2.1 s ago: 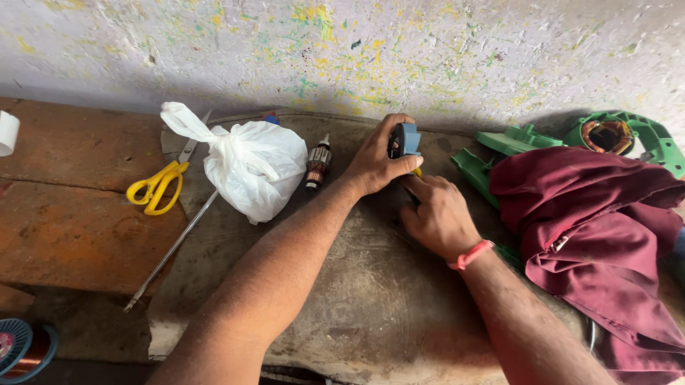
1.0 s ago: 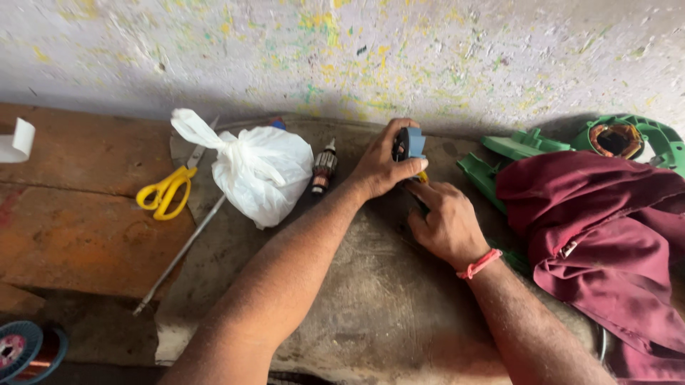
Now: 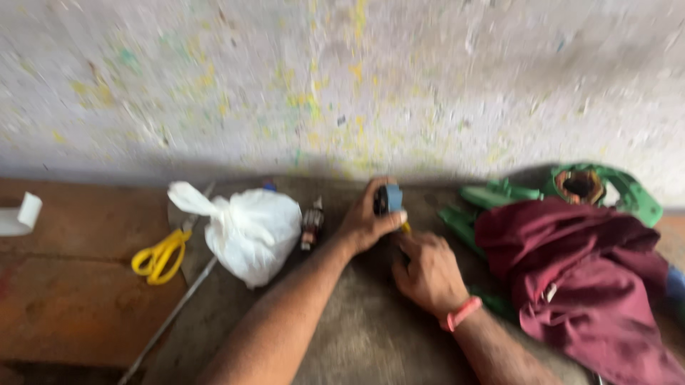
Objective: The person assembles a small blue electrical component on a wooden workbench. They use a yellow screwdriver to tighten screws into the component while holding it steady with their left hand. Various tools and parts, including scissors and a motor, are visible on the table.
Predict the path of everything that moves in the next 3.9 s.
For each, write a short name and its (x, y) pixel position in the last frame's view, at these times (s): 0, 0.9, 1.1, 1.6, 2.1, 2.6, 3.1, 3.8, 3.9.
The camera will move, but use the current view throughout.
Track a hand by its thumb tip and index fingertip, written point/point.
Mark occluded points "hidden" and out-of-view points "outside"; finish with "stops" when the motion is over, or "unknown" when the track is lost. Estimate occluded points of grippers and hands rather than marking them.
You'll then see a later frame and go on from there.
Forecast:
brown sandpaper strip: (398, 253) (399, 257) (399, 257) (399, 257) (399, 257) (406, 257) (413, 256) hidden hidden
right hand: (398, 260)/(397, 242) (400, 270)/(399, 250) (397, 266)/(397, 250) (399, 268)/(397, 247) (398, 267)/(398, 248) (403, 268)/(395, 250) (414, 262)/(402, 239) (404, 266)/(397, 246) (405, 266)/(398, 250)

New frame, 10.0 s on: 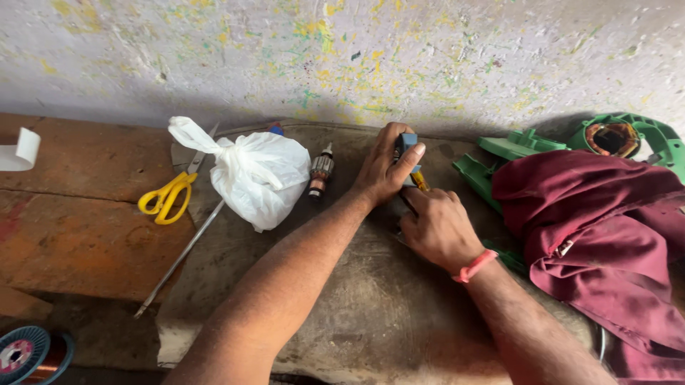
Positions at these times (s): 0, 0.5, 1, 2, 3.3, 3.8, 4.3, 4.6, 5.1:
left hand: (418, 150)/(409, 137) (416, 148)/(407, 136) (419, 147)/(409, 135) (427, 164)/(412, 125) stops
right hand: (408, 219)/(409, 204) (412, 217)/(405, 199) (410, 212)/(408, 198) (419, 208)/(412, 182) (404, 215)/(415, 200) (402, 216)/(411, 198) (404, 218)/(411, 197) (400, 210)/(414, 204) (396, 214)/(410, 199)

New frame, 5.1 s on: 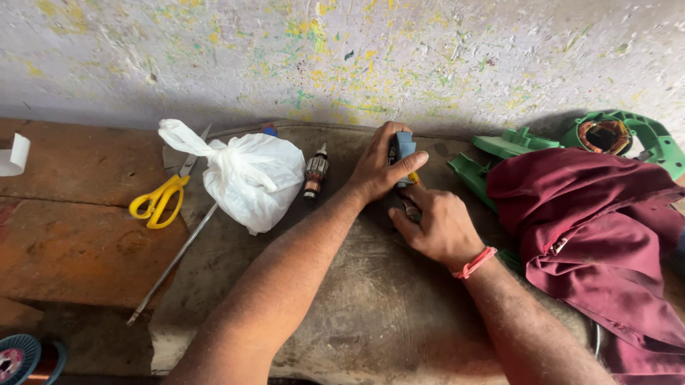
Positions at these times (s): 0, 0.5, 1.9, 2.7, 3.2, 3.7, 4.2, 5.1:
maroon cloth: (594, 240) (594, 240) (581, 211) (566, 235) stops
brown sandpaper strip: (409, 205) (404, 200) (403, 224) stops
left hand: (420, 157)/(405, 134) (419, 157)/(403, 134) (407, 144)/(399, 129) (416, 149)/(401, 132) stops
right hand: (389, 214)/(403, 199) (391, 207)/(407, 197) (627, 169)/(622, 182) (395, 202)/(401, 193) (396, 203)/(407, 192) (400, 203)/(402, 193) (431, 182)/(437, 173) (406, 206)/(401, 189)

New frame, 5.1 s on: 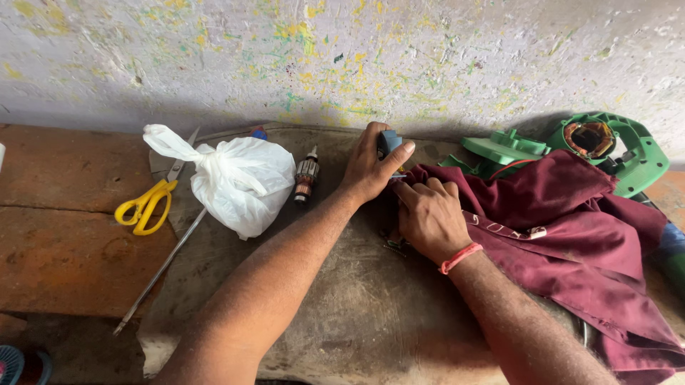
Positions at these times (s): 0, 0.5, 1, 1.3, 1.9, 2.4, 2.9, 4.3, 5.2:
left hand: (410, 149)/(390, 137) (409, 149)/(390, 134) (406, 146)/(388, 138) (408, 148)/(390, 137) (409, 147)/(392, 133) (385, 125)/(391, 132) (411, 147)/(400, 131) (403, 148)/(391, 134) (404, 150)/(393, 134)
right hand: (401, 207)/(395, 191) (405, 202)/(399, 197) (422, 178)/(433, 176) (400, 207)/(401, 192) (421, 185)/(417, 187) (411, 190)/(415, 180) (415, 180)/(423, 180) (399, 206)/(402, 196) (398, 201)/(396, 188)

